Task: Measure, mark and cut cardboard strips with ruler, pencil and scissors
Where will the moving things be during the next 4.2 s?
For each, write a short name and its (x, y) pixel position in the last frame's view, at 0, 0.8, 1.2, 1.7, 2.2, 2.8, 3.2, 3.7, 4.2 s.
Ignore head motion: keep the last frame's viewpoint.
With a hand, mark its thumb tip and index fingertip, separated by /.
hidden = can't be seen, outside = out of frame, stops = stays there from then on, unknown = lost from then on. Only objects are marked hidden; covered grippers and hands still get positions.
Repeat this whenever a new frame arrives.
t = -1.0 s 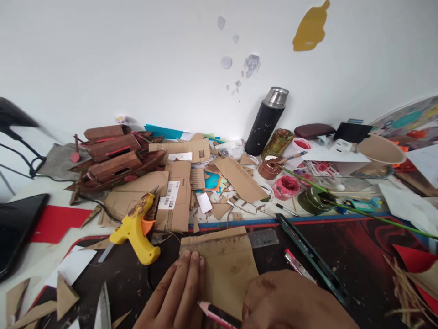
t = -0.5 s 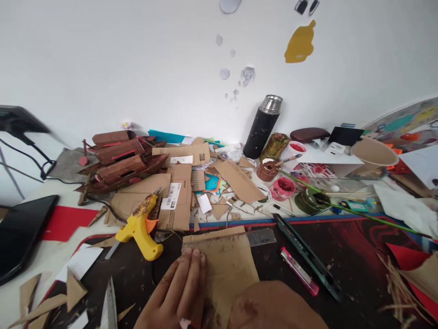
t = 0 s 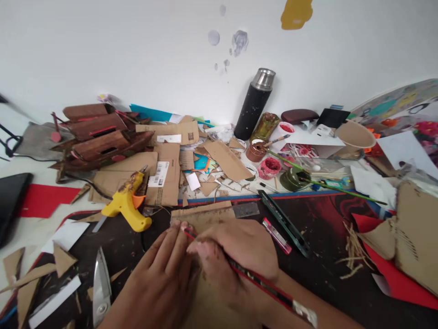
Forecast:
red and black pencil: (243, 272) (246, 216) (251, 215) (252, 212) (242, 202) (240, 192) (236, 191) (224, 189) (253, 219)
clear plastic ruler: (219, 215) (212, 224) (214, 232) (219, 245) (213, 249) (220, 243) (224, 254) (222, 257) (222, 257)
left hand: (197, 271)/(201, 245) (188, 268)/(199, 239) (186, 270)/(201, 250) (188, 280)/(202, 269) (175, 243)/(176, 213) (189, 275)/(193, 250) (181, 278)/(189, 269) (179, 257)/(177, 240) (194, 271)/(202, 240)
right hand: (197, 245)/(183, 253) (218, 197)/(213, 216) (219, 196)/(216, 216) (222, 194)/(218, 212) (222, 192)/(219, 196) (242, 193)/(228, 175) (247, 185)/(231, 176) (240, 184)/(229, 176) (214, 202)/(213, 215)

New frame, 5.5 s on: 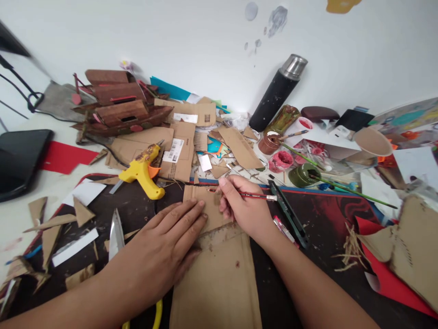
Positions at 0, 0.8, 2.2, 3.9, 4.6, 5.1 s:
red and black pencil: (248, 195) (248, 195) (255, 184) (261, 184) hidden hidden
clear plastic ruler: (222, 235) (222, 235) (222, 221) (221, 194) (215, 194) (215, 194)
left hand: (196, 243)/(208, 218) (199, 243)/(207, 218) (196, 245)/(206, 225) (240, 182)/(237, 177) unknown
right hand: (218, 176)/(217, 194) (217, 178)/(217, 196) (243, 171)/(235, 167) (265, 159)/(253, 150) (246, 169)/(239, 161) (242, 173)/(236, 166)

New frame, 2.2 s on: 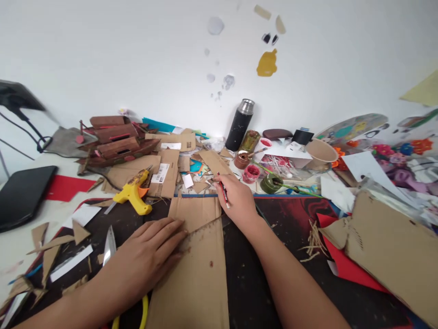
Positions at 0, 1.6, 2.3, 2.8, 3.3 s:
clear plastic ruler: (205, 230) (200, 205) (196, 206) stops
left hand: (178, 249)/(188, 233) (204, 190)/(207, 188) unknown
right hand: (217, 184)/(212, 181) (233, 172)/(225, 166) (220, 182)/(215, 177) (217, 185)/(214, 180) (215, 186)/(211, 181)

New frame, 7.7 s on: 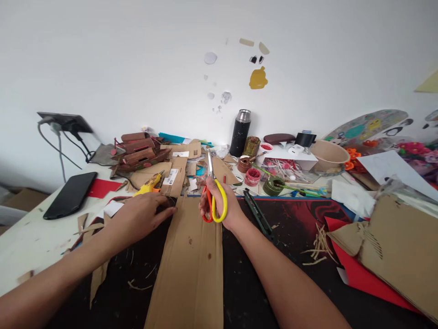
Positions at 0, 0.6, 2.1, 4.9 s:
long brown cardboard sheet: (192, 259) (191, 255) (140, 166) hidden
scissors with red and yellow handles: (213, 189) (212, 190) (227, 183) (218, 189)
left hand: (174, 206)/(167, 210) (186, 213)/(181, 213) (176, 193)/(181, 191) unknown
right hand: (206, 174)/(199, 187) (202, 177)/(202, 192) (210, 174)/(216, 181) (205, 176)/(207, 192)

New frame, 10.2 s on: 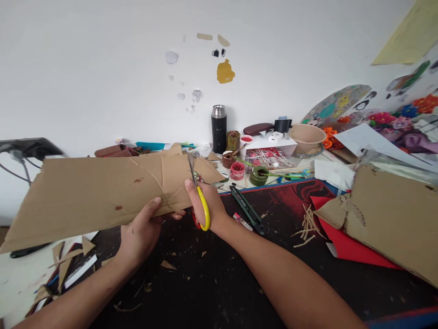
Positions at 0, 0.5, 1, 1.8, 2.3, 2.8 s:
left hand: (163, 197)/(169, 201) (164, 198)/(170, 201) (163, 198)/(169, 198) (159, 191)/(162, 186) (157, 191)/(164, 193) (162, 195)/(165, 203)

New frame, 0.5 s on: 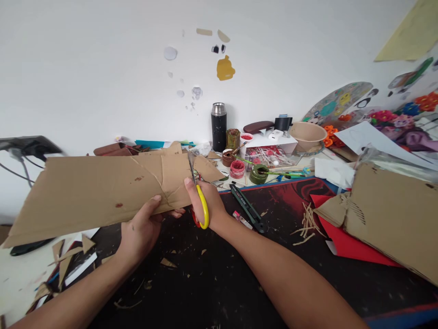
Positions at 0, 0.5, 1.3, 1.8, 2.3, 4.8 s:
scissors with red and yellow handles: (198, 190) (197, 189) (198, 191) (199, 189) (201, 189) (211, 181)
left hand: (164, 196)/(170, 200) (163, 196)/(168, 196) (158, 189)/(161, 184) (157, 190)/(163, 191) (161, 193)/(164, 201) unknown
right hand: (184, 177)/(193, 198) (185, 178)/(193, 198) (185, 177)/(190, 200) (182, 175)/(187, 198) (186, 176)/(190, 197) (198, 163)/(201, 181)

